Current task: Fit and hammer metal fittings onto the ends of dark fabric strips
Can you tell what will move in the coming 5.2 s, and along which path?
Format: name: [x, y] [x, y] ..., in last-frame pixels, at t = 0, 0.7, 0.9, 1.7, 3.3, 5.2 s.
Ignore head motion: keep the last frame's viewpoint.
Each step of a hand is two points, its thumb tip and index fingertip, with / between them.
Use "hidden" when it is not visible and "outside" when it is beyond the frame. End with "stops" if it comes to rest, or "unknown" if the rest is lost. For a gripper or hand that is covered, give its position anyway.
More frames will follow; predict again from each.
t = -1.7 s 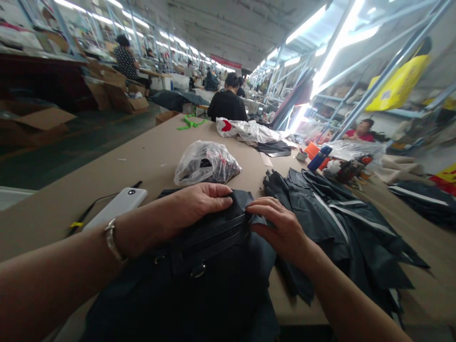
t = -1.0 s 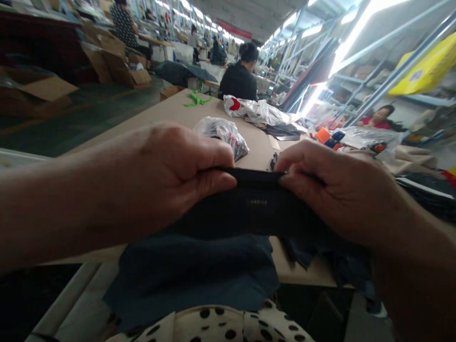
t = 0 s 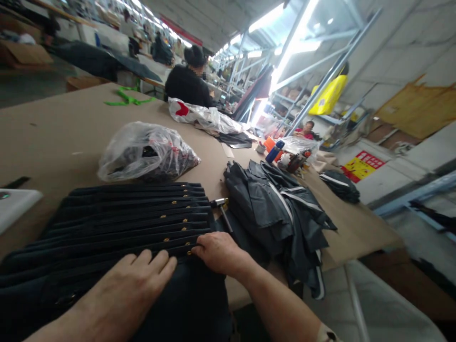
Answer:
dark zippered fabric panel: [135, 264] [126, 266] stops
dark zippered fabric panel: hidden [285, 201] [285, 206] [189, 223] outside [132, 246]
left hand: [141, 277]/[169, 268] [147, 278]/[179, 268] [174, 271]/[188, 267] [200, 196]/[208, 197] unknown
right hand: [192, 252]/[200, 254] [281, 196]/[283, 199] [275, 184]/[274, 186] [211, 200]/[201, 191] [204, 305]/[199, 285] [271, 186]/[271, 185]

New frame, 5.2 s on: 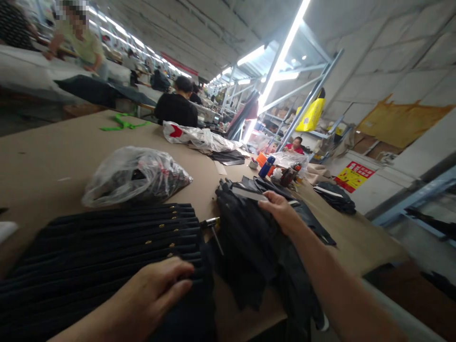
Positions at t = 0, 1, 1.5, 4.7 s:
dark zippered fabric panel: [260, 228] [139, 284] outside [106, 332]
left hand: [196, 270]/[201, 263] [156, 239]/[168, 206] outside outside
right hand: [258, 204]/[259, 203] [202, 218]/[198, 220] outside/[169, 333] outside

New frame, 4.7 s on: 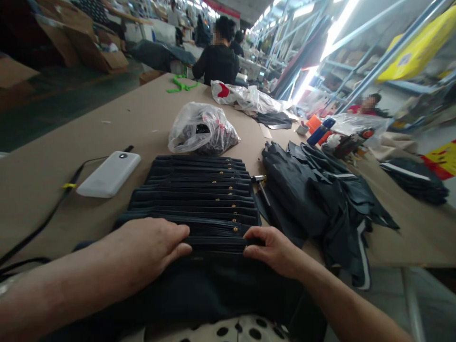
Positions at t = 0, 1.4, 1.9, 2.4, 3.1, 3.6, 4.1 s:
dark zippered fabric panel: [203, 256] [207, 232] stops
dark zippered fabric panel: hidden [364, 247] [311, 185] [236, 195] [270, 179] [198, 269] [200, 260]
right hand: [243, 251]/[242, 250] [376, 245]/[379, 254] [299, 191]/[305, 201] [255, 172]/[241, 167] [309, 153]/[306, 156] [243, 260]/[244, 265] [243, 245]/[245, 250]

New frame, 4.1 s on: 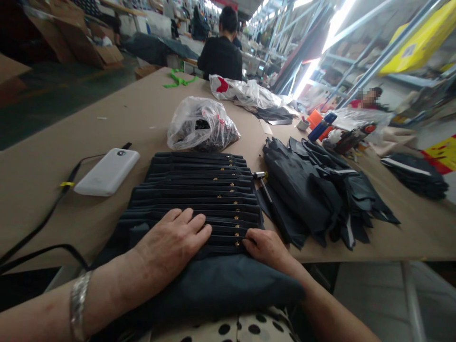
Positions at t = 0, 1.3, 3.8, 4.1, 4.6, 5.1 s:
dark zippered fabric panel: [203, 256] [198, 243] hidden hidden hidden hidden
left hand: [192, 234]/[205, 233] [204, 230]/[208, 225] unknown
right hand: [246, 241]/[248, 246] [230, 153]/[231, 154] unknown

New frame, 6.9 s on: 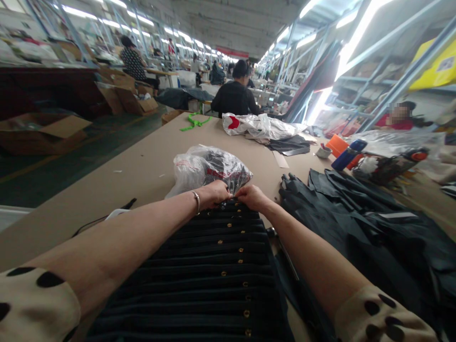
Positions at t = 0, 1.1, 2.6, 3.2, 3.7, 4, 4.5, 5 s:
handful of small dark zipper pulls: [227, 199] [217, 201] [222, 207] hidden hidden hidden [221, 199] [222, 201]
left hand: [235, 200]/[231, 199] [226, 202]/[223, 201] [236, 205]/[234, 205] [236, 212]/[235, 211] [237, 212]/[234, 212] [237, 211]/[232, 212] [234, 202]/[230, 201] [239, 197]/[234, 199]
right hand: [240, 200]/[235, 199] [239, 202]/[234, 201] [241, 199]/[240, 201] [245, 209]/[238, 209] [244, 210]/[240, 211] [245, 211]/[240, 212] [229, 207]/[228, 205] [243, 191]/[246, 193]

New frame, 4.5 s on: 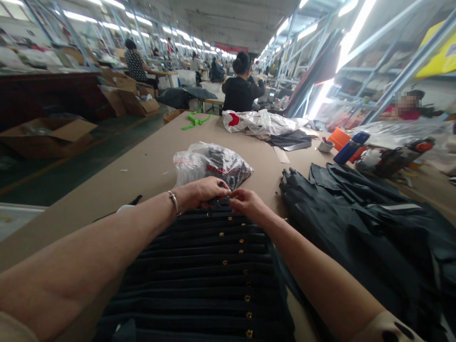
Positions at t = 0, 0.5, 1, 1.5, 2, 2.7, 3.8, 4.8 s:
handful of small dark zipper pulls: [221, 193] [222, 195] [229, 199] [231, 203] [233, 203] hidden hidden hidden
left hand: [234, 195]/[230, 195] [238, 191]/[233, 193] [244, 201]/[237, 203] [241, 206]/[236, 205] [238, 207]/[235, 208] [230, 205]/[227, 205] [225, 217]/[224, 217] [224, 211]/[221, 211]
right hand: [229, 201]/[228, 199] [242, 185]/[245, 186] [242, 203]/[236, 190] [243, 210]/[242, 210] [246, 211]/[242, 210] [219, 211]/[219, 209] [237, 216]/[233, 217] [219, 224]/[217, 220]

